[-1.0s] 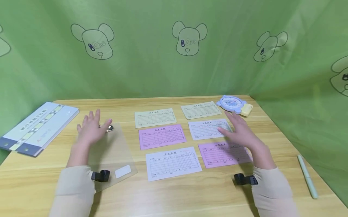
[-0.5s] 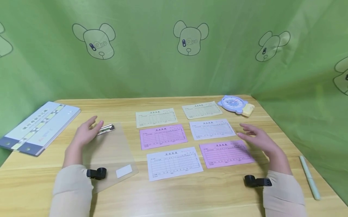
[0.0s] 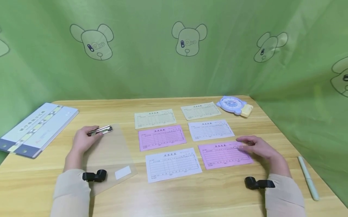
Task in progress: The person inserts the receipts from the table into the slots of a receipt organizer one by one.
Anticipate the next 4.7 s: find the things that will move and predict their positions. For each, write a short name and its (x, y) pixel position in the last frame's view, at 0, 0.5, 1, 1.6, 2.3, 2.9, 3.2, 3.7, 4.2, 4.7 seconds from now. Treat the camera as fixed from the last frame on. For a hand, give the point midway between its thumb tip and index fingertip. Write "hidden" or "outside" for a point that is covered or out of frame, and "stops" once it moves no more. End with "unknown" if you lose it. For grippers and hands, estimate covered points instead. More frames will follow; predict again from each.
pink receipt: (225, 154) (225, 153) (227, 153) (230, 149) (222, 138) (164, 125) (141, 131) (123, 142) (108, 147) (106, 146)
right hand: (246, 143) (245, 146) (246, 145) (252, 143) (245, 129) (192, 118) (170, 123) (151, 132) (137, 137) (134, 138)

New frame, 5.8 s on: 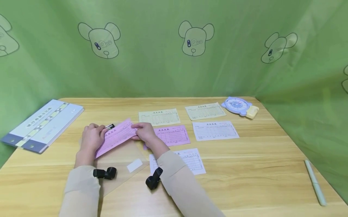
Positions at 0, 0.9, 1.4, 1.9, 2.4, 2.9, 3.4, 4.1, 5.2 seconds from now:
pink receipt: (113, 138) (109, 140) (103, 139) stops
right hand: (144, 131) (139, 130) (133, 131) (133, 132) (133, 131) (135, 131) (150, 129) (196, 133) (200, 155)

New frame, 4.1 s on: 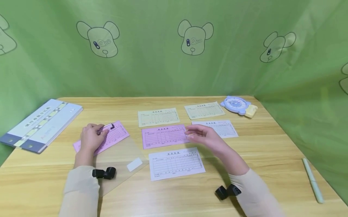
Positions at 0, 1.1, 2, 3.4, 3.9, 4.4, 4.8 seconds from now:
white receipt: (177, 163) (177, 164) (178, 161) (175, 137) (147, 132) (128, 139) (117, 141)
right hand: (195, 132) (200, 154) (201, 153) (205, 129) (175, 124) (156, 130) (146, 130)

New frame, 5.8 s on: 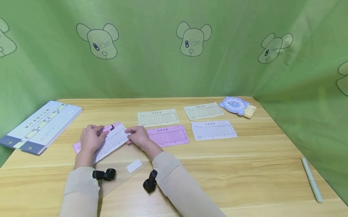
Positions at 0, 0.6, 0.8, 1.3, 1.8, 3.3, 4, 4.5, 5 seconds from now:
white receipt: (109, 143) (106, 141) (104, 140) stops
right hand: (136, 135) (135, 134) (134, 133) (132, 131) (134, 132) (204, 117) (233, 116) (238, 122) (235, 124)

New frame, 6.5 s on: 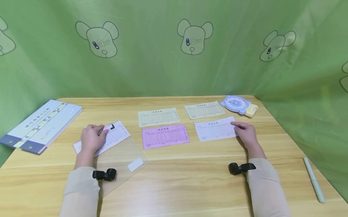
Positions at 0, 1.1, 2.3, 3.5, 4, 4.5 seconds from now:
white receipt: (216, 129) (218, 125) (195, 112) (141, 135) (124, 143) (113, 147)
right hand: (242, 125) (244, 124) (222, 112) (167, 125) (152, 132) (141, 136)

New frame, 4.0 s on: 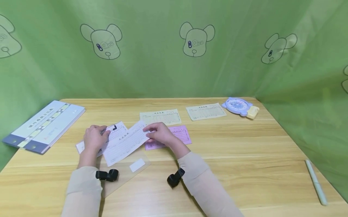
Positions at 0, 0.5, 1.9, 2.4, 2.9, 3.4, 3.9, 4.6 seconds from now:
white receipt: (126, 143) (115, 148) (107, 141) (105, 139) stops
right hand: (154, 133) (143, 137) (137, 134) (136, 132) (136, 131) (145, 132) (170, 126) (194, 127)

